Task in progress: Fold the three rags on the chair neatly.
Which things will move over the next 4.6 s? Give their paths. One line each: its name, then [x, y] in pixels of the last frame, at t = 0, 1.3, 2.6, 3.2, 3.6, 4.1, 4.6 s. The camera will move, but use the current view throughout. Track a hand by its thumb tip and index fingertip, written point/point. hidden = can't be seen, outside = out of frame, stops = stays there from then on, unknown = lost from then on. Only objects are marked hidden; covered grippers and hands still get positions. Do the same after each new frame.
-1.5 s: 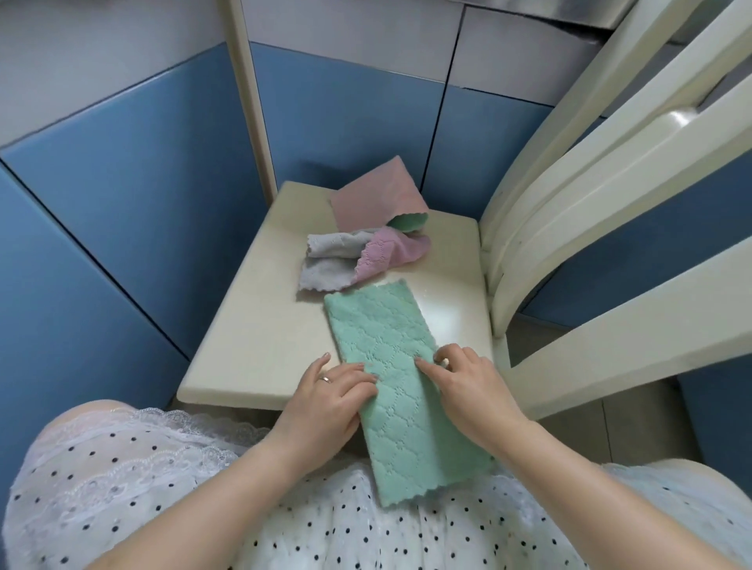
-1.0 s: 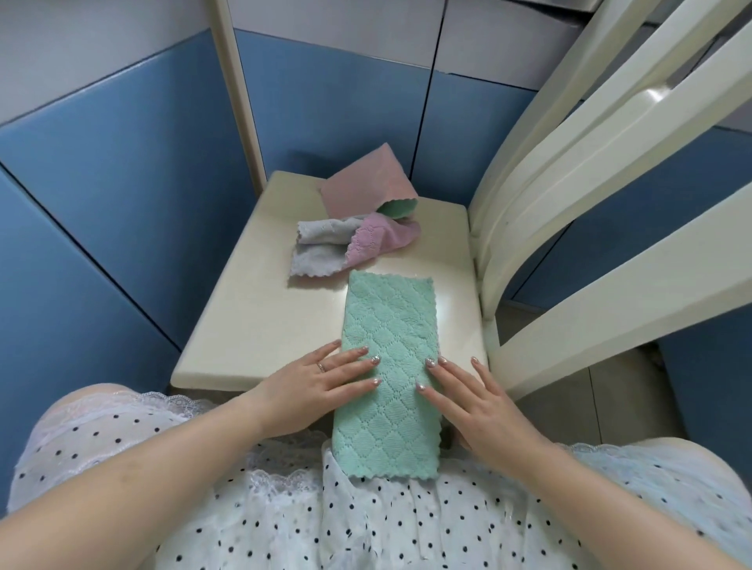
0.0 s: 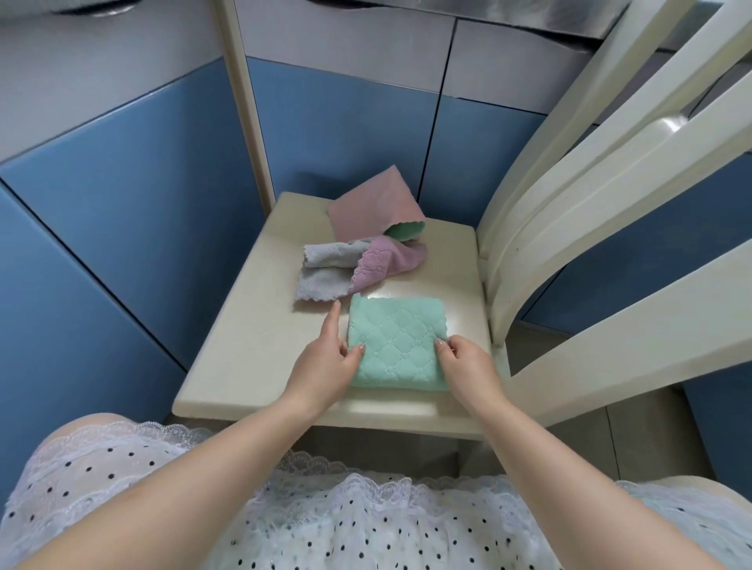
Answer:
green quilted rag: [398, 342] [406, 331] [401, 347] [303, 283] outside hidden outside
left hand: [363, 342]/[336, 296] [396, 336]/[392, 305] [356, 311]/[352, 302] [208, 244]/[251, 244] outside unknown
right hand: [440, 337]/[446, 363] [405, 335]/[414, 306] [399, 424]/[381, 351] [318, 233]/[307, 245] outside outside outside

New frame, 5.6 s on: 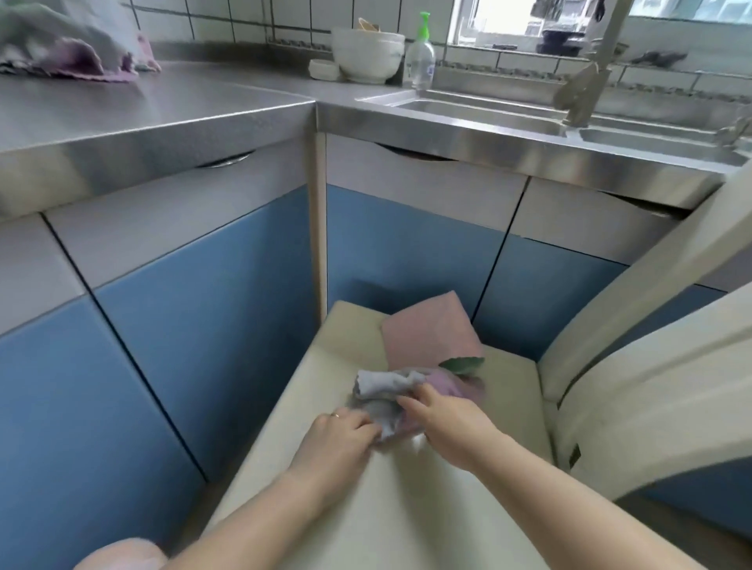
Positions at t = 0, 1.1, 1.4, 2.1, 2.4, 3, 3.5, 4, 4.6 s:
purple and grey rag: [409, 394] [450, 294] [455, 433] outside [413, 545] [413, 533] [411, 543] [408, 537] [415, 563]
left hand: [359, 457]/[366, 453] [352, 193]/[379, 185] [342, 418]/[353, 411] [303, 502]/[312, 470] [315, 463]/[322, 434] [410, 545]/[404, 482] [387, 546]/[376, 473] outside outside/[358, 524]
right hand: [430, 425]/[407, 398] [598, 254]/[605, 251] [570, 499]/[581, 492] [511, 524]/[519, 536] [504, 501]/[508, 506] outside/[408, 510] [448, 554]/[449, 489] [449, 541]/[432, 519] outside/[454, 544]

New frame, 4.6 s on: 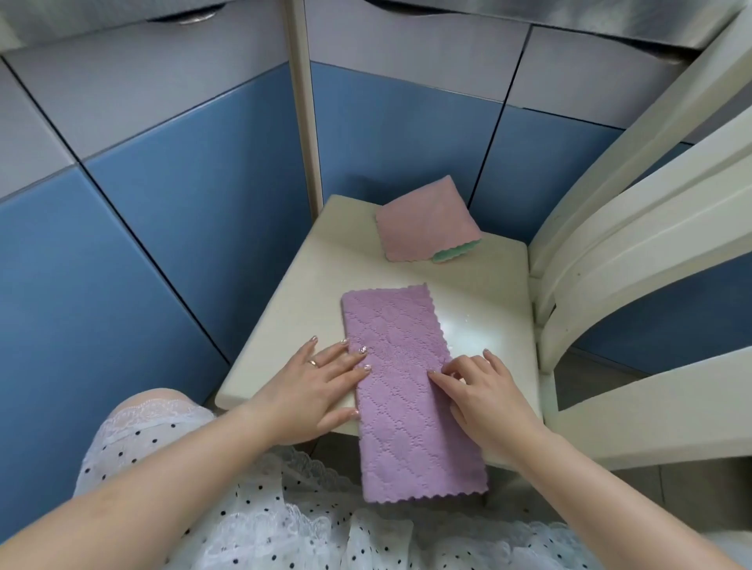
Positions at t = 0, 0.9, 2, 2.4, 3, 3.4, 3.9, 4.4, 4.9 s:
purple and grey rag: [405, 394] [414, 398] [409, 336] [417, 340] [420, 340] [419, 349] [356, 291] outside outside
left hand: [357, 405]/[357, 372] [375, 434]/[406, 410] [376, 323]/[378, 302] [401, 342]/[400, 334] [408, 335]/[400, 299] [379, 329]/[364, 315] [292, 272]/[271, 247] outside unknown
right hand: [460, 411]/[440, 382] [446, 456]/[425, 419] [447, 321]/[453, 333] [427, 326]/[430, 305] [433, 333]/[447, 304] [456, 337]/[458, 332] [388, 249]/[378, 252] [46, 79]/outside outside

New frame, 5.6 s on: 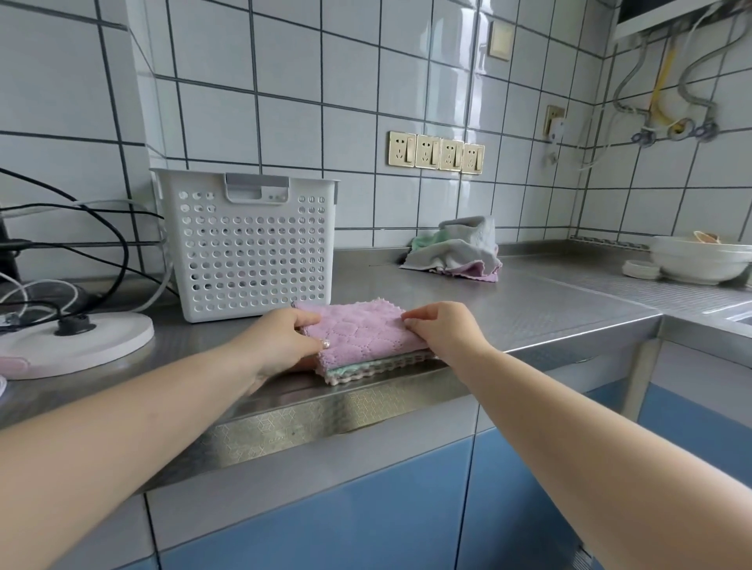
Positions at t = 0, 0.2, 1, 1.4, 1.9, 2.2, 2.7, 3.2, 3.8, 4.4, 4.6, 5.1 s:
purple and grey rag: [364, 331] [364, 332] [414, 335] hidden hidden hidden hidden hidden hidden hidden hidden hidden
left hand: [322, 345]/[321, 313] [330, 333]/[309, 292] [656, 507]/[667, 508] outside outside outside outside outside outside [739, 454]/outside outside outside
right hand: [407, 317]/[401, 315] [418, 304]/[414, 302] outside outside outside outside outside outside outside outside outside outside

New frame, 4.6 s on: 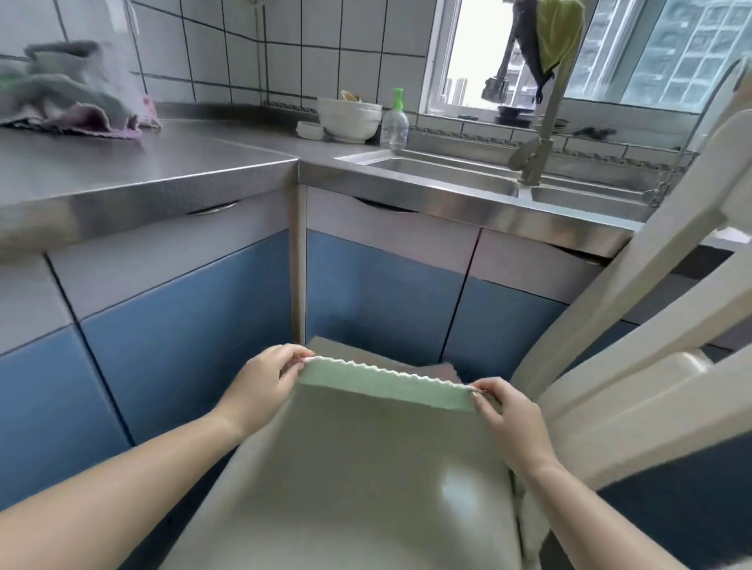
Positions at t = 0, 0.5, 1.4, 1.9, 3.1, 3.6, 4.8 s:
pink and green rag: [390, 383] [369, 530] [367, 513] [367, 511] [367, 511] [367, 530] outside
left hand: [302, 363]/[315, 358] [277, 515]/[284, 478] [287, 438]/[290, 413] [333, 481]/[344, 462] [350, 528]/[343, 497] outside/[346, 562] outside
right hand: [472, 395]/[467, 396] [459, 555]/[460, 564] [447, 451]/[444, 449] [391, 479]/[387, 460] [407, 510]/[396, 480] [412, 527]/[392, 497] outside

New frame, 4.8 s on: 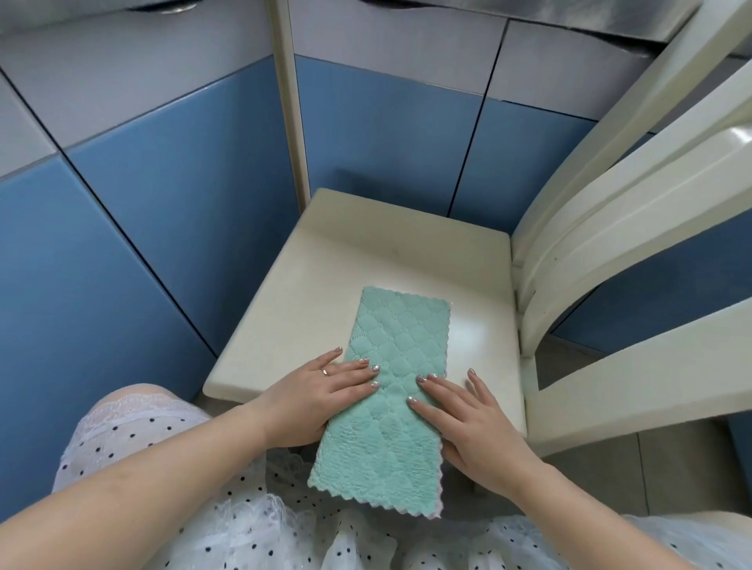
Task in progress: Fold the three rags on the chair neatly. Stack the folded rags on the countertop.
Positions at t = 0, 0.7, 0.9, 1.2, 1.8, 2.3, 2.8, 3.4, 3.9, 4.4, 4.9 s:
pink and green rag: [391, 400] [401, 324] [400, 325] [400, 327] [399, 322] [400, 329] [399, 329] [372, 323] [118, 124] outside outside
left hand: [347, 416]/[376, 381] [362, 315]/[350, 332] [364, 316]/[354, 326] [368, 313]/[350, 305] [387, 318]/[386, 285] [383, 313]/[371, 283] [357, 312]/[352, 295] [344, 299]/[345, 299] outside unknown
right hand: [426, 438]/[411, 400] [436, 326]/[450, 349] [435, 328]/[452, 348] [440, 327]/[451, 317] [398, 321]/[403, 295] [406, 325]/[422, 295] [436, 323]/[448, 315] [412, 315]/[416, 305] [179, 51]/[120, 25] outside outside

